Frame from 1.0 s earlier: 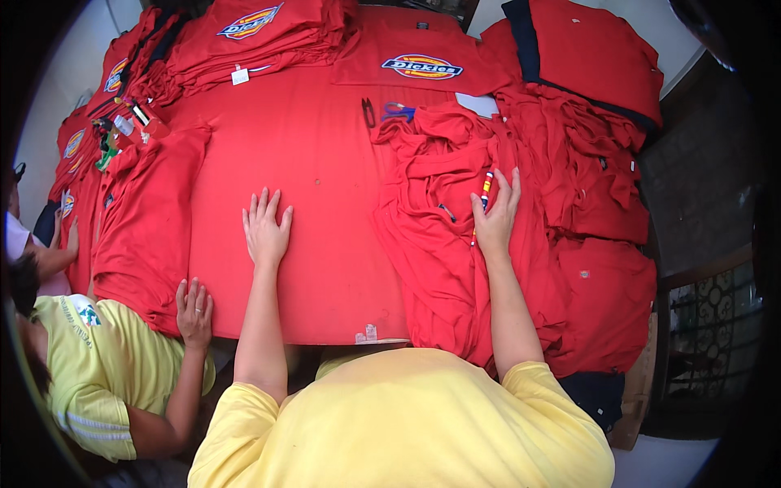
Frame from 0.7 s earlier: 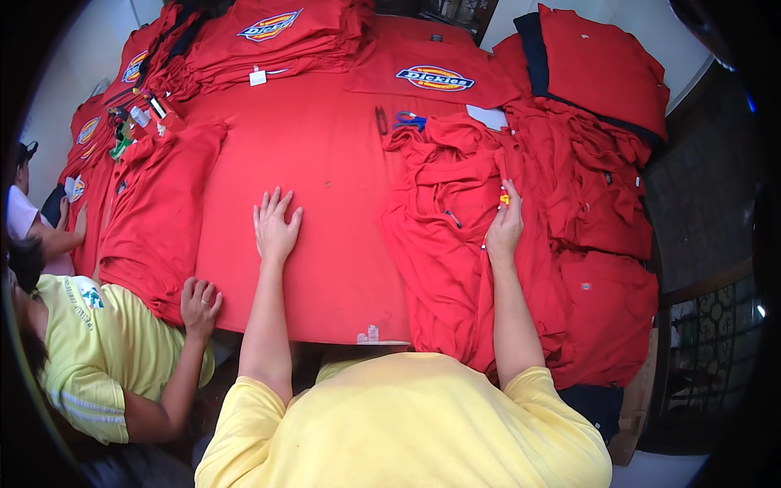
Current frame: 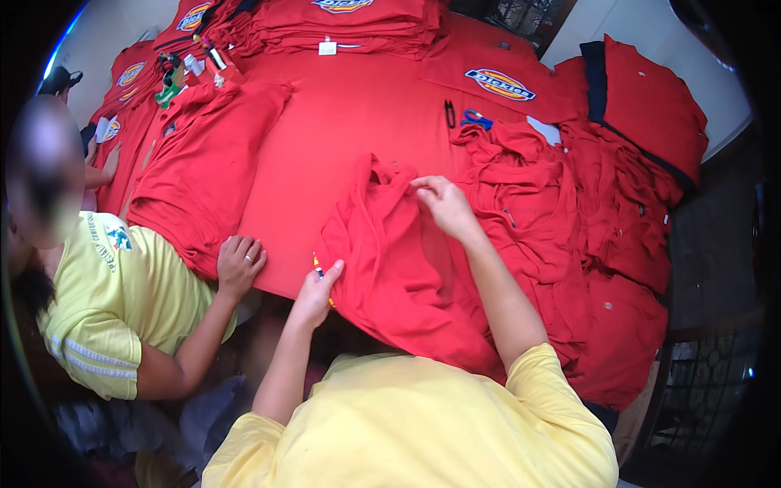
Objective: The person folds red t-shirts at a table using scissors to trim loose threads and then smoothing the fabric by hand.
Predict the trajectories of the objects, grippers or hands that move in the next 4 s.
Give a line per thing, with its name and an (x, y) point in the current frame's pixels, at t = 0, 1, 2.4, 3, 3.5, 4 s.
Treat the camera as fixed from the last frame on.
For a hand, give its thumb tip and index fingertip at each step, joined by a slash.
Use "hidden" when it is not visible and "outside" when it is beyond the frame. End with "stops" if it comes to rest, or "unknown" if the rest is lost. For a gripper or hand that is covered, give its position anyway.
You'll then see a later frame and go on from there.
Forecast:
red Dickies t-shirt: (397, 268) (371, 276) (365, 348) (392, 348) (420, 339) (386, 344)
left hand: (340, 261)/(347, 259) (228, 220)/(261, 200) (412, 439)/(389, 418) (298, 380)/(302, 374) (320, 367)/(303, 344) (268, 388)/(257, 365)
right hand: (418, 191)/(414, 187) (463, 190)/(463, 188) (386, 331)/(352, 304) (478, 296)/(441, 314) (563, 284)/(528, 261) (540, 250)/(512, 247)

